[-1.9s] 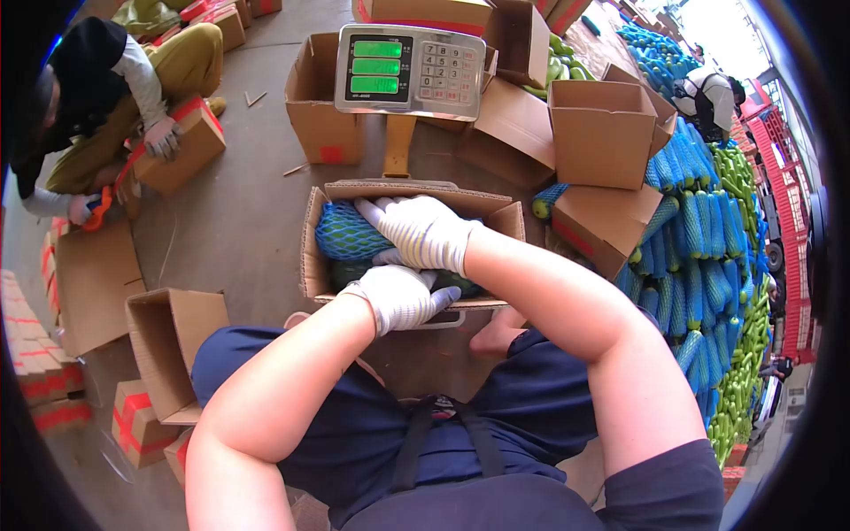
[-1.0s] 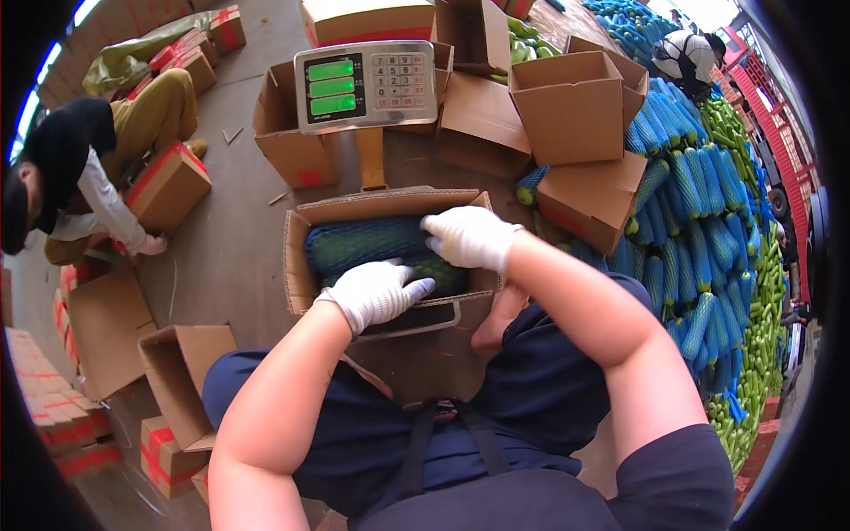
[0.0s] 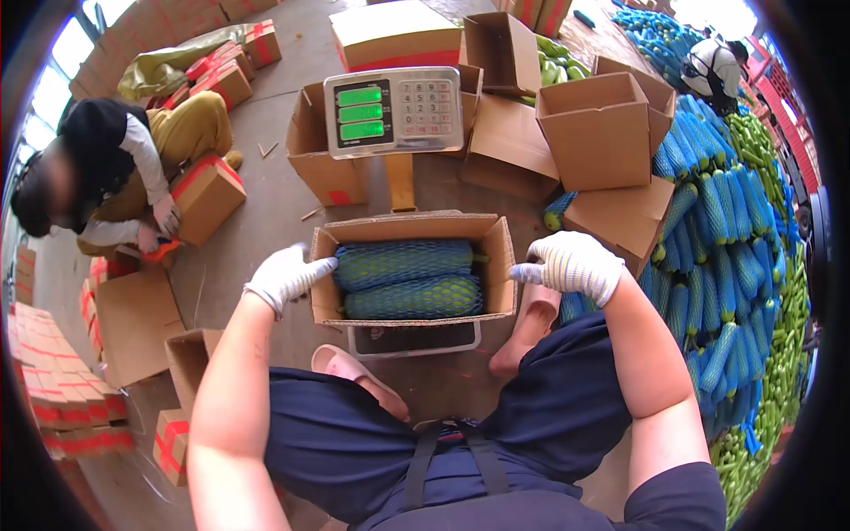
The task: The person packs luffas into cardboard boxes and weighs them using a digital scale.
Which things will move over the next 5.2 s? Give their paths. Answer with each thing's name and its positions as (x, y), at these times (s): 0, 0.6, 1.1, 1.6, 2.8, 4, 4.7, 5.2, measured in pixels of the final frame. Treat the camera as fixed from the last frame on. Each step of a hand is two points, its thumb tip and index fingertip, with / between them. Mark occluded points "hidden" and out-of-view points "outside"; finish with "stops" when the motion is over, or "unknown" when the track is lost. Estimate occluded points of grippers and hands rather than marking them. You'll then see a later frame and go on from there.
cardboard box with red tape: (413, 269) (261, 308) (245, 298) (247, 134) (342, 129) hidden hidden hidden
cardboard box with torn rim: (323, 149) (323, 149) (323, 149) (323, 149) (443, 266) (445, 247) stops
luffa in blue net: (404, 262) (238, 316) (229, 300) (237, 125) hidden hidden hidden hidden
left hand: (329, 252)/(310, 245) (246, 369)/(253, 368) (242, 359)/(249, 354) (287, 162)/(281, 140) (358, 282)/(365, 277) (175, 316)/(177, 293) (321, 413)/(323, 410) (372, 453)/(372, 447)
right hand: (514, 269)/(538, 265) (361, 280)/(359, 247) (420, 329)/(408, 293) (404, 319)/(393, 282) (667, 357)/(677, 327) (558, 427)/(583, 405) (566, 425)/(573, 419) (595, 293)/(593, 292)

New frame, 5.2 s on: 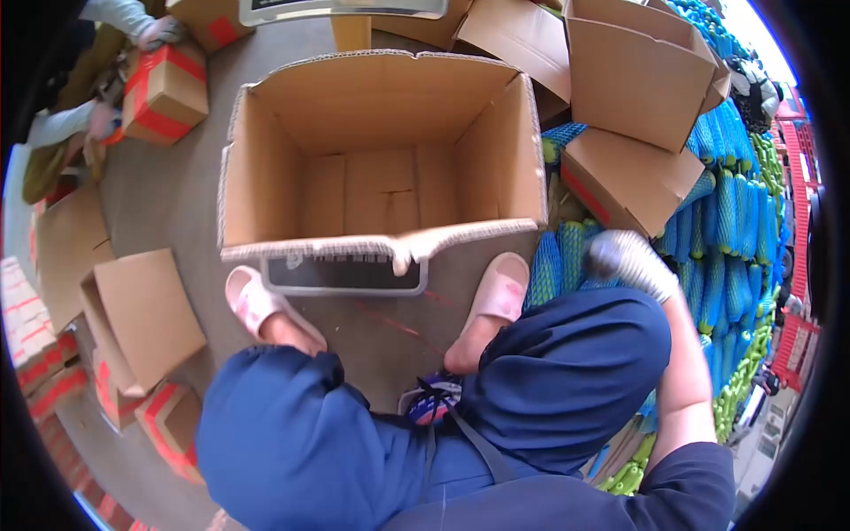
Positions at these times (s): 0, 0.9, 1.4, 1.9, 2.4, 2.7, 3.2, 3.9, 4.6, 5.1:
cardboard box with torn rim: (381, 166) (419, 176) (419, 198) (342, 155) (559, 221) (595, 258) stops
luffa in blue net: (686, 367) (686, 367) (686, 367) (686, 367) (688, 363) (723, 366) (704, 250) (469, 206) (469, 219) (469, 219)
left hand: (289, 405)/(291, 395) (287, 224)/(295, 221) (344, 245)/(353, 239) (374, 259)/(362, 259) (571, 319)/(544, 275) (743, 371)/(731, 333) (703, 296)/(697, 115) (460, 250)/(454, 186) (442, 243)/(431, 191) (433, 230)/(440, 189)
right hand: (588, 266)/(585, 262) (529, 250)/(515, 238) (536, 280)/(535, 272) (701, 278)/(709, 258) (677, 368)/(688, 369) (716, 400)/(714, 364) (640, 380)/(656, 380) (614, 379)/(626, 371) (593, 388)/(603, 379) (578, 392)/(585, 383)

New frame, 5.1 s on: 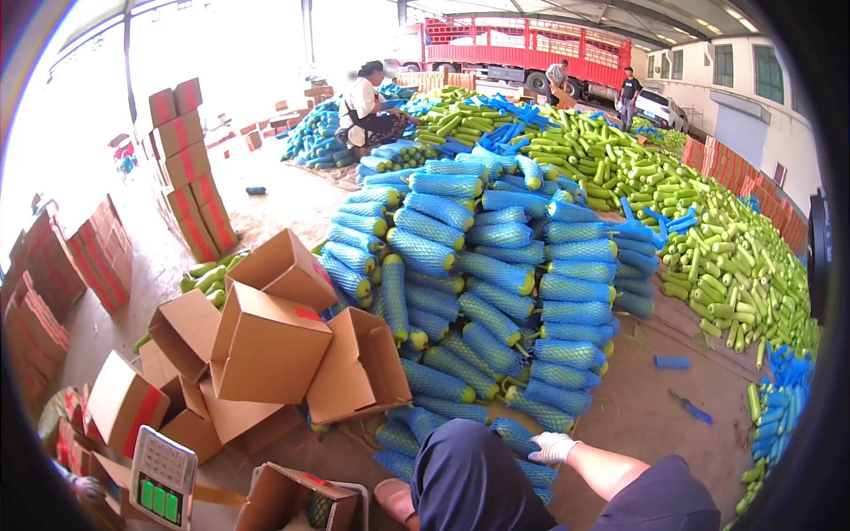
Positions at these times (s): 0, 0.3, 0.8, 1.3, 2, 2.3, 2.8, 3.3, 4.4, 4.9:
cardboard box with torn rim: (299, 503) (299, 503) (299, 503) (299, 503) (299, 503) (299, 503) (299, 503) (299, 503) (299, 503) (281, 525)
luffa in blue net: (493, 349) (493, 349) (493, 349) (493, 349) (493, 349) (493, 349) (493, 349) (493, 349) (371, 415) (202, 518)
left hand: (320, 529)/(304, 509) (307, 524)/(300, 513) (288, 523)/(276, 506) (286, 527)/(275, 510) (291, 525)/(280, 508) (296, 522)/(284, 506) (300, 525)/(279, 507) outside/(281, 525) (335, 498)/(309, 442) outside/(212, 511)
right hand: (527, 458)/(531, 441) (527, 477)/(531, 462) (522, 483)/(527, 472) (522, 482)/(527, 474) (521, 481)/(528, 473) (518, 481)/(527, 473) (506, 436)/(509, 431) (505, 341)/(517, 324) (433, 465)/(399, 431) (325, 513)/(301, 482)

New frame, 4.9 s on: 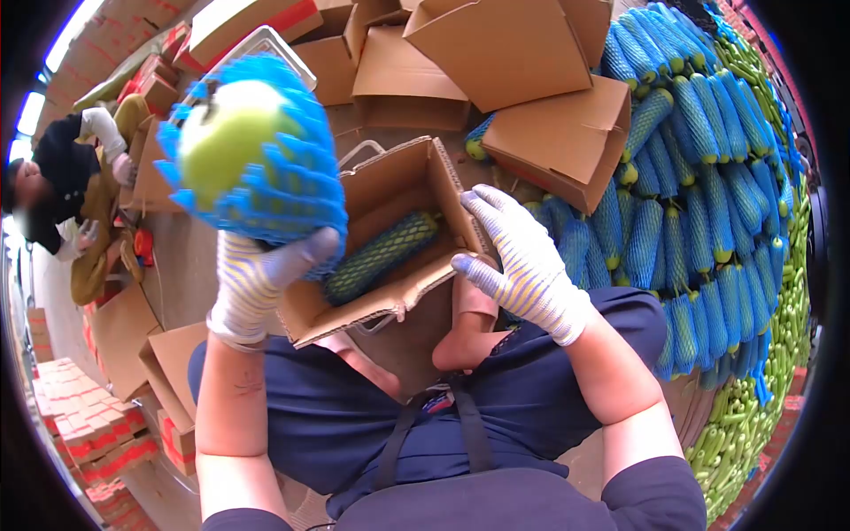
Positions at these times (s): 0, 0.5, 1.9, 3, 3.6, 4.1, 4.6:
cardboard box with torn rim: (385, 242) (291, 239) (291, 239) (345, 271) (334, 251) stops
luffa in blue net: (381, 256) hidden (402, 234) (340, 281) stops
luffa in blue net: (259, 166) (450, 176) (590, 290) (359, 100) (348, 217) (521, 182) (447, 205)
left hand: (328, 235)/(292, 161) (361, 241)/(374, 151) (417, 254)/(415, 202) (349, 302)/(347, 301) (244, 256)/(252, 258) (250, 211)/(342, 175) (295, 254)/(319, 199)
right hand: (461, 266)/(471, 200) (386, 276)/(380, 183) (603, 330)/(580, 263) (338, 243)/(332, 123) (344, 245)/(323, 187) (483, 246)/(475, 71) (346, 273)/(384, 178)

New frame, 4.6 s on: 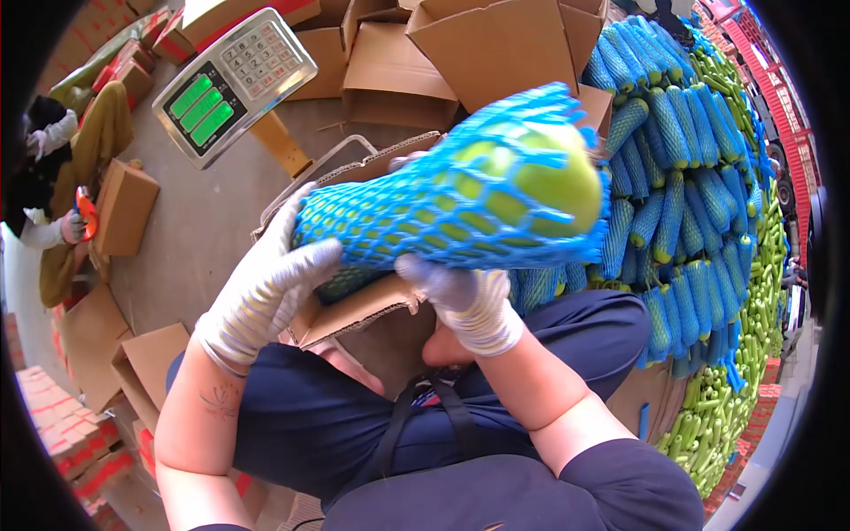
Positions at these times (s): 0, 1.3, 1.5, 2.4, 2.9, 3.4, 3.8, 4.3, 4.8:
cardboard box with torn rim: (359, 246) (359, 246) (359, 246) (356, 222) (336, 215) (350, 219) stops
luffa in blue net: (452, 199) (331, 217) (343, 231) (343, 204) (377, 209) (377, 209) (377, 209) (377, 209) hidden
luffa in blue net: hidden hidden hidden hidden (560, 260) (576, 282) (724, 289) (312, 139) (364, 236)
left hand: (332, 238)/(337, 185) (287, 262)/(276, 223) (327, 290)/(321, 251) (252, 232)/(250, 201) (229, 206)/(235, 183) (238, 201)/(216, 159) (580, 235)/(556, 175) (345, 224)/(310, 131) (349, 279)/(352, 223)
right hand: (382, 260)/(419, 165) (409, 213)/(383, 183) (378, 201)/(365, 188) (318, 254)/(316, 248) (619, 250)/(619, 244) (574, 286)/(568, 268) (732, 298)/(693, 250) (675, 244)/(658, 211) (651, 250)/(654, 239)

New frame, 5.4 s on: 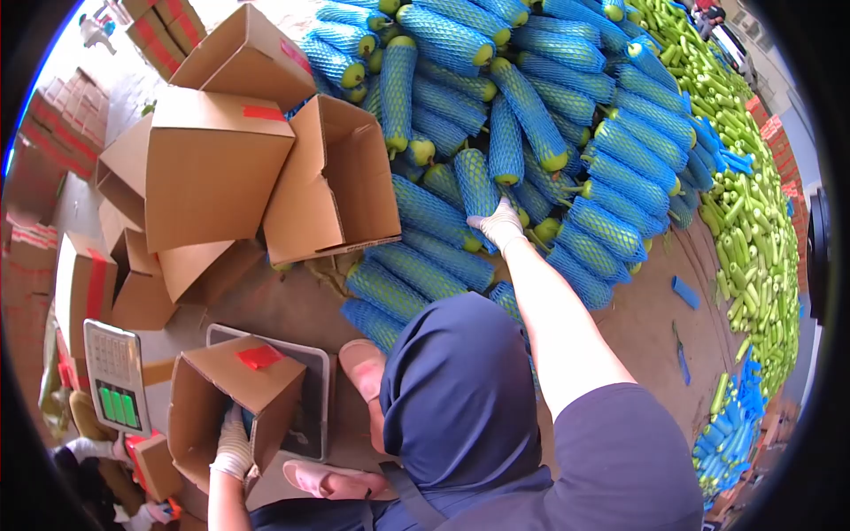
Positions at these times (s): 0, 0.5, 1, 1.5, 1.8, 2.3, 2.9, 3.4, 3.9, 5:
cardboard box with torn rim: (236, 409) (236, 409) (236, 409) (236, 409) (236, 409) (236, 409) (230, 406) (240, 390) hidden (232, 418)
luffa in blue net: (243, 418) (248, 413) (240, 424) (232, 435) (220, 447) (220, 447) (247, 419) (207, 444) hidden (495, 264)
luffa in blue net: (478, 192) (499, 176) (198, 451) (205, 425) (211, 417) stops
left hand: (263, 429)/(239, 397) (248, 441)/(230, 412) (250, 453)/(250, 431) (247, 452)/(250, 435) (196, 451)/(195, 436) (205, 446)/(191, 429) (277, 389)/(273, 375) (237, 429)/(235, 413) unknown
right hand: (468, 221)/(502, 197) (546, 236)/(523, 192) (202, 493)/(165, 424) (208, 438)/(182, 421) (248, 398)/(234, 368) (268, 399)/(249, 375) (253, 429)/(242, 390) (275, 425)/(256, 383) unknown

